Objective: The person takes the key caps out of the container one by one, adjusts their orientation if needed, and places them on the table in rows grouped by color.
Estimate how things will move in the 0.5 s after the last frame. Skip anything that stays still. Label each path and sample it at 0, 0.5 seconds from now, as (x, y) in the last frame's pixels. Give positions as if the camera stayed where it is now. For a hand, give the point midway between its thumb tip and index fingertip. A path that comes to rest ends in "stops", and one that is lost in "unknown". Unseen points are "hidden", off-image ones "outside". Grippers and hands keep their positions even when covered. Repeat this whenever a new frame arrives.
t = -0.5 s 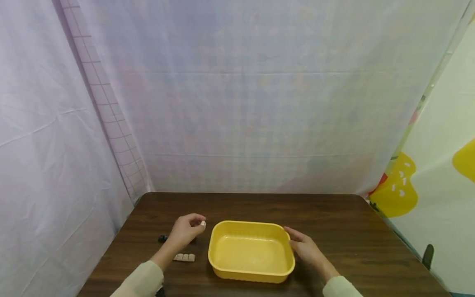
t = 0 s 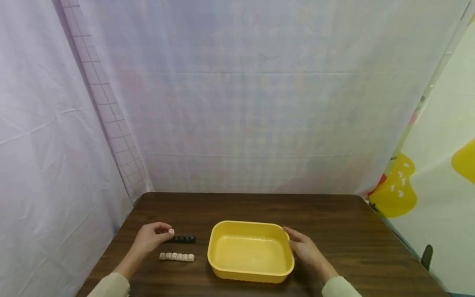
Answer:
white key cap: (171, 231) (155, 249)
left hand: (181, 229) (165, 247)

